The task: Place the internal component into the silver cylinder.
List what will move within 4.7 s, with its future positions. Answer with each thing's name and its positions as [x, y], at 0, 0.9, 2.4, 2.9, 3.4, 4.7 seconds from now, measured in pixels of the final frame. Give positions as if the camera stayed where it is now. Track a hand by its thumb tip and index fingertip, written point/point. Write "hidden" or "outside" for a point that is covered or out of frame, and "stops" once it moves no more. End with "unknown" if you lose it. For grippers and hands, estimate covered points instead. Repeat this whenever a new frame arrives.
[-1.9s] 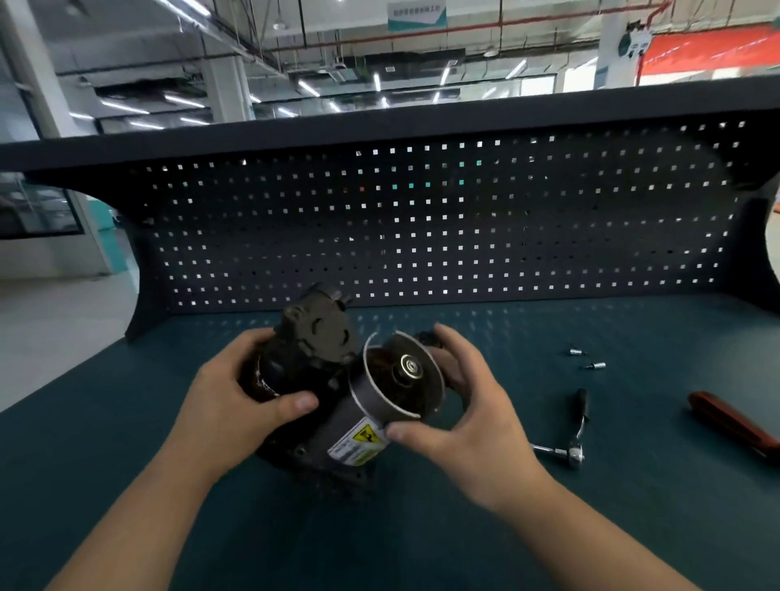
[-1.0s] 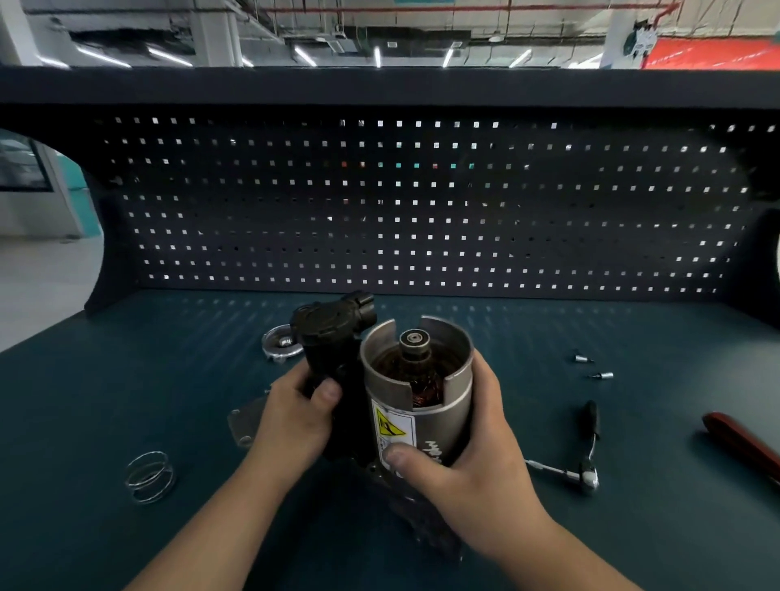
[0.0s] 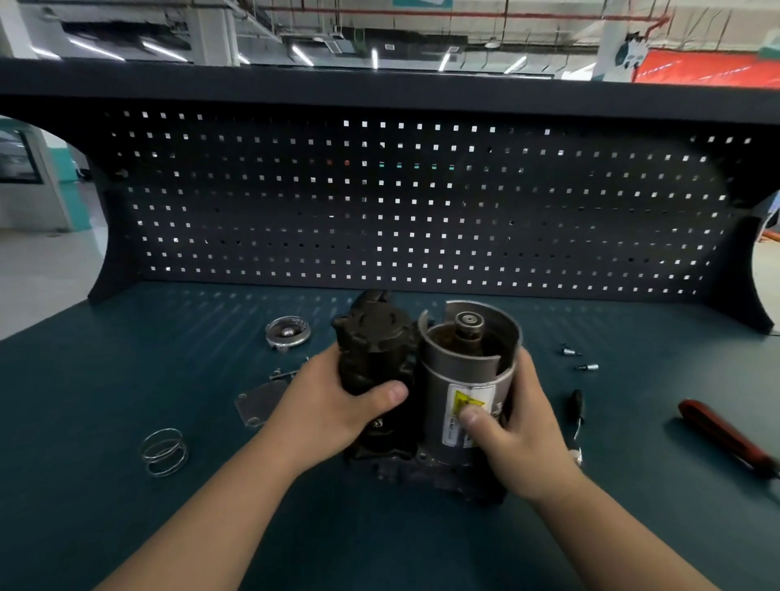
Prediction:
compressor assembly with silver cylinder: [429, 402] [334, 384] [348, 374] [346, 374] [345, 375] [368, 383]
black brush holder ring with brass contacts: hidden [419, 334] [475, 343] [468, 349] [453, 352] [438, 307]
left hand: [407, 386]/[393, 360] [278, 322]/[287, 327] [300, 326]/[295, 321] [299, 327]/[298, 322] [297, 328]/[297, 323] [331, 346]/[328, 314]
right hand: [455, 404]/[470, 336] [420, 327]/[457, 311] [486, 329]/[408, 319] [470, 319]/[384, 321] [460, 340]/[370, 339] [428, 357]/[458, 236]

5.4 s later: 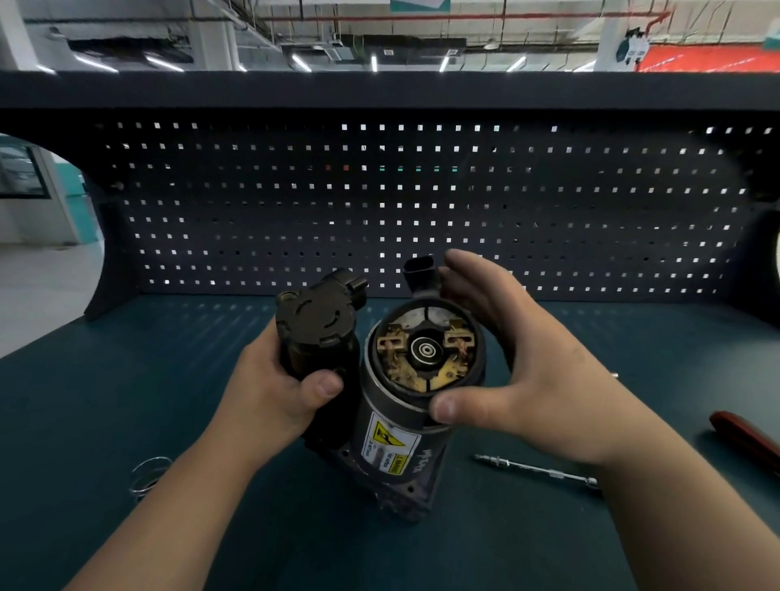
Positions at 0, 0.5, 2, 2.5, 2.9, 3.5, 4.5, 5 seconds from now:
compressor assembly with silver cylinder: [372, 414] [375, 415] [378, 405] [376, 401] [369, 399] [398, 423] [399, 423] [414, 424]
black brush holder ring with brass contacts: [425, 350] [466, 326] [417, 341] [401, 332] [390, 325] [420, 352] [419, 348] [445, 350]
left hand: [340, 376]/[336, 330] [345, 382]/[339, 331] [338, 366]/[339, 319] [346, 339]/[340, 312] [318, 344]/[323, 318] [350, 354]/[363, 334] [363, 350]/[368, 332] [377, 365]/[370, 326]
right hand: [431, 420]/[443, 252] [470, 388]/[477, 233] [407, 319]/[384, 284] [333, 324]/[346, 272] [396, 346]/[371, 292] [442, 374]/[384, 317] [430, 369]/[390, 331] [460, 337]/[406, 326]

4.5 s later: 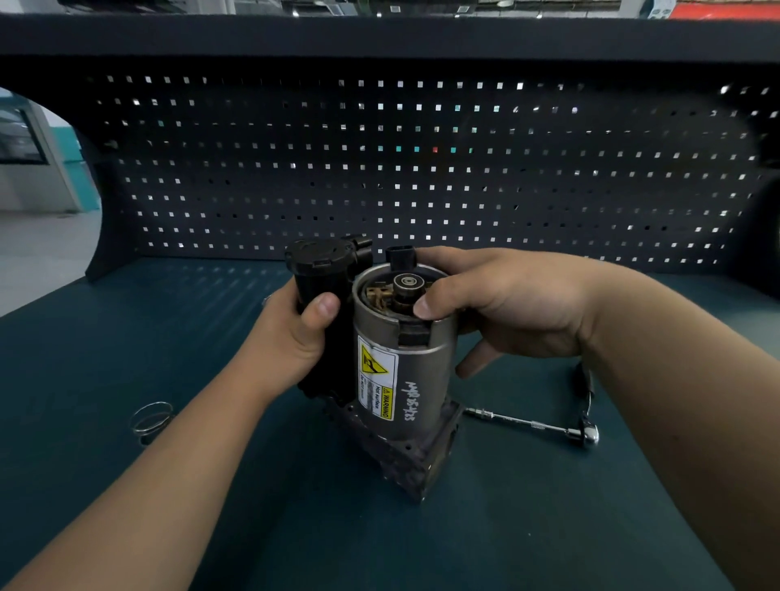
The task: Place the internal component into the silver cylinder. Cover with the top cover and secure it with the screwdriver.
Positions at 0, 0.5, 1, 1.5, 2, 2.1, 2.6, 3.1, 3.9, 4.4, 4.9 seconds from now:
compressor assembly with silver cylinder: [384, 368] [398, 368] [410, 371] [440, 353] [466, 346] [480, 342] [484, 334] [498, 334] [487, 349] [499, 350] [462, 345]
black brush holder ring with brass contacts: [403, 295] [430, 299] [452, 296] [482, 281] [509, 278] [532, 276] [529, 274] [544, 271] [518, 287] [529, 280] [515, 280]
round gray metal top cover: hidden [271, 304] [271, 304] [271, 304] [271, 304] [287, 300] [287, 310] [269, 320] [542, 206] [540, 235] [475, 249]
left hand: [346, 293]/[358, 285] [359, 304]/[360, 279] [375, 304]/[360, 290] [421, 283]/[393, 280] [338, 290]/[334, 295] [293, 307]/[291, 300] [280, 320]/[275, 314] [267, 312]/[252, 327] [504, 155]/[511, 190] [473, 213]/[405, 183] [451, 300]/[411, 268]
right hand: [412, 314]/[376, 279] [445, 286]/[393, 276] [471, 259]/[421, 275] [447, 342]/[502, 252] [478, 337]/[524, 265] [500, 334]/[541, 270] [493, 331]/[542, 268] [507, 327]/[555, 269] [470, 330]/[532, 262] [488, 326]/[550, 267] [474, 328]/[512, 268]

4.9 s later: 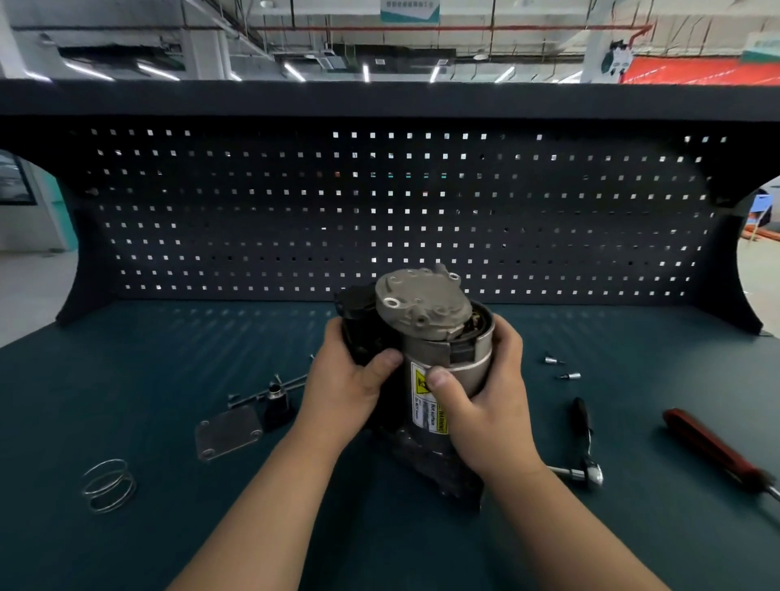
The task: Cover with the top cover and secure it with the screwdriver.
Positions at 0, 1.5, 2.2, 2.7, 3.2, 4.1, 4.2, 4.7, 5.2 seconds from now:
compressor assembly with silver cylinder: [420, 392] [379, 383] [375, 381] [377, 383] [383, 383] [388, 380] [399, 381] [408, 381] [437, 389]
round gray metal top cover: [423, 301] [390, 303] [401, 310] [402, 320] [422, 310] [408, 305] [418, 305] [415, 308] [435, 309]
left hand: [405, 349]/[374, 314] [363, 340]/[330, 311] [333, 325]/[330, 301] [341, 326]/[332, 303] [346, 330]/[337, 305] [365, 283]/[327, 271] [403, 288]/[329, 265] [393, 295]/[364, 266] [442, 305]/[413, 276]
right hand: [430, 376]/[465, 315] [377, 255]/[380, 263] [362, 237]/[365, 229] [377, 277]/[380, 291] [353, 236]/[384, 267] [371, 264]/[385, 287] [372, 263]/[393, 293] [390, 257]/[411, 285] [480, 281]/[439, 279]

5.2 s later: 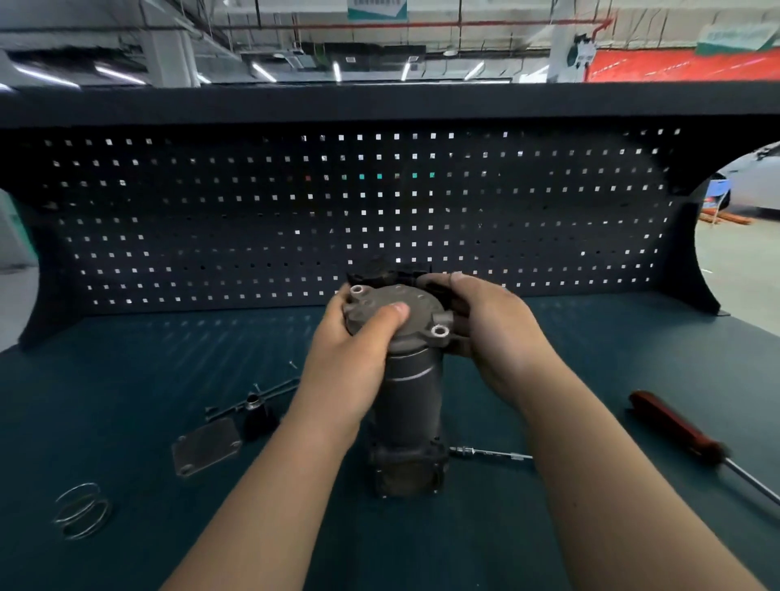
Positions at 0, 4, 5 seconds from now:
compressor assembly with silver cylinder: [408, 390] [391, 342] [381, 405]
round gray metal top cover: [400, 313] [374, 302] [368, 306]
long steel bolt: [258, 402] [63, 277] [384, 203]
left hand: [407, 308]/[381, 280] [413, 359]/[366, 290] [408, 370]/[354, 289]
right hand: [445, 282]/[405, 282] [55, 171]/[48, 116] [400, 121]/[382, 80]

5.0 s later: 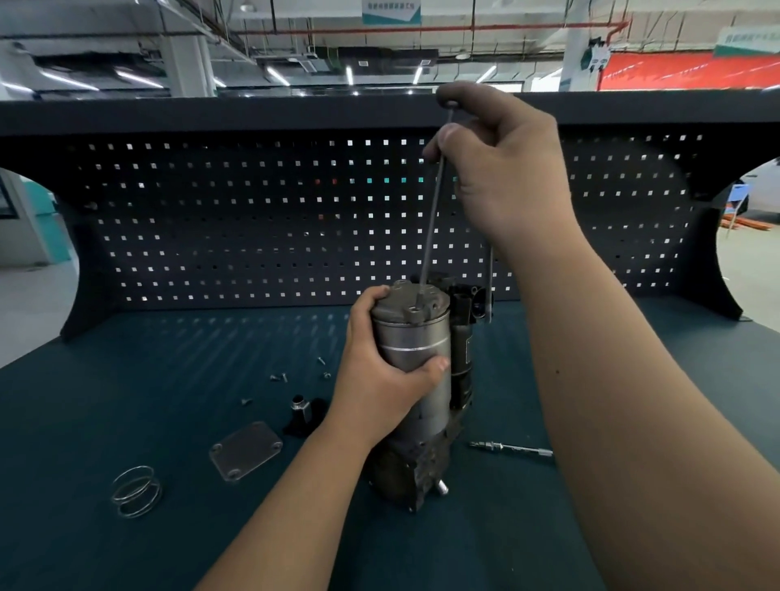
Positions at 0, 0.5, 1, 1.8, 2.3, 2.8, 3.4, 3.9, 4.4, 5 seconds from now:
compressor assembly with silver cylinder: [424, 396] [423, 399] [418, 397] [423, 406] [424, 406] [423, 407] [434, 398] [470, 405] [475, 405] [469, 411]
round gray metal top cover: [411, 303] [410, 305] [400, 306] [406, 309] [405, 309] [404, 309] [432, 315] [488, 332] [490, 334] [481, 337]
long steel bolt: [435, 207] [409, 277] [428, 379] [425, 377] [427, 375] [425, 373] [444, 392] [491, 422] [494, 423] [488, 426]
long steel bolt: [491, 262] hidden hidden hidden [506, 392] [515, 393] [565, 378] [506, 205] [530, 200] [444, 281]
left hand: [448, 363]/[398, 287] [447, 364]/[397, 288] [414, 337]/[393, 290] [451, 378]/[393, 287] [450, 378]/[393, 290] [454, 378]/[394, 288] [469, 401]/[415, 300] [510, 438]/[471, 316] [512, 442]/[473, 317] [506, 437]/[461, 319]
right hand: [451, 132]/[437, 95] [389, 187]/[375, 168] [404, 285]/[395, 279] [416, 295]/[402, 291] [412, 291]/[401, 290] [409, 291]/[401, 295] [452, 256]/[450, 287] [556, 46]/[554, 89] [587, 6]/[584, 72] [430, 235]/[429, 254]

